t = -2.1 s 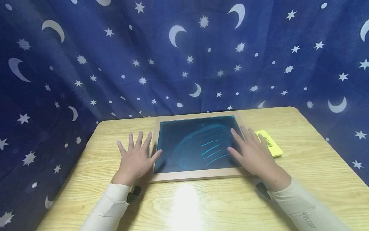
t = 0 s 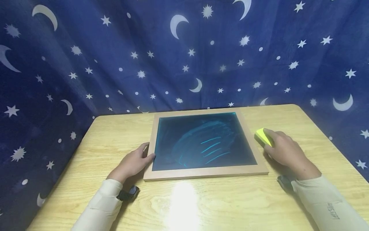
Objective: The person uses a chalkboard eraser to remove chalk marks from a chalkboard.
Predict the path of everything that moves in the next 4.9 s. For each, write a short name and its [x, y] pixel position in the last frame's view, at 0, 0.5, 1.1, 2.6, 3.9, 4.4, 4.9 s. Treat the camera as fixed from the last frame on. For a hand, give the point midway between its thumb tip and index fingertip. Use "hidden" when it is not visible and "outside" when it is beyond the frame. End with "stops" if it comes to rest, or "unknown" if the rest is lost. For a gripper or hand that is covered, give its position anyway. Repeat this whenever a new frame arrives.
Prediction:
yellow chalkboard eraser: [266, 139] [262, 135] [251, 141] [242, 150] [233, 155] [230, 159] [229, 159]
right hand: [268, 137] [263, 134] [252, 141] [243, 151] [233, 157] [228, 161] [228, 161]

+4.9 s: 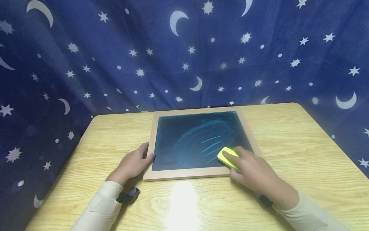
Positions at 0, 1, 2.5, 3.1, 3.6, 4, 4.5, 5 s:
yellow chalkboard eraser: [231, 158] [235, 153] [238, 149] [233, 152] [230, 154] [229, 155] [226, 157] [225, 157]
right hand: [229, 161] [235, 155] [239, 151] [233, 154] [229, 158] [227, 160] [224, 162] [223, 161]

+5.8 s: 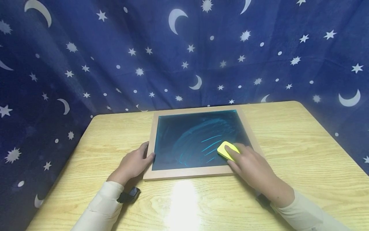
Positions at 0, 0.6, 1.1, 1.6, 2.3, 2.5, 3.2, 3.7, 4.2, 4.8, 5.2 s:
yellow chalkboard eraser: [229, 152] [233, 150] [232, 150] [228, 152] [222, 155] [221, 156] [218, 158] [222, 155] [229, 151] [230, 150] [226, 153]
right hand: [229, 156] [233, 153] [233, 154] [228, 156] [222, 160] [221, 161] [218, 163] [222, 159] [230, 155] [230, 155] [225, 158]

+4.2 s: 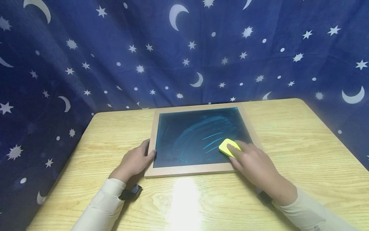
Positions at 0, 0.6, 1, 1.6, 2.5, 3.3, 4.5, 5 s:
yellow chalkboard eraser: [231, 149] [231, 148] [227, 151] [221, 155] [219, 156] [232, 148] [240, 141] [234, 143]
right hand: [231, 153] [231, 153] [226, 156] [220, 160] [219, 161] [232, 151] [242, 145] [235, 147]

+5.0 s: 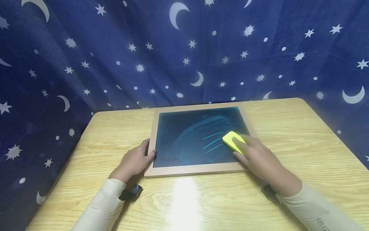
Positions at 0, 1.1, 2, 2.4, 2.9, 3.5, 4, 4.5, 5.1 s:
yellow chalkboard eraser: [235, 142] [223, 151] [226, 149] [231, 146] [235, 143] [231, 144] [228, 146] [222, 150] [217, 155]
right hand: [236, 147] [224, 157] [227, 154] [232, 150] [237, 148] [232, 150] [229, 152] [223, 155] [218, 161]

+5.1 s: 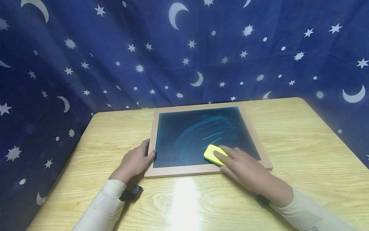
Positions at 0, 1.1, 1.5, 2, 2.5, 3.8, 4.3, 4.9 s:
yellow chalkboard eraser: [217, 155] [229, 145] [238, 140] [241, 138] [234, 139] [206, 158] [207, 156] [222, 143]
right hand: [218, 161] [231, 150] [242, 146] [244, 143] [237, 143] [209, 164] [210, 162] [225, 148]

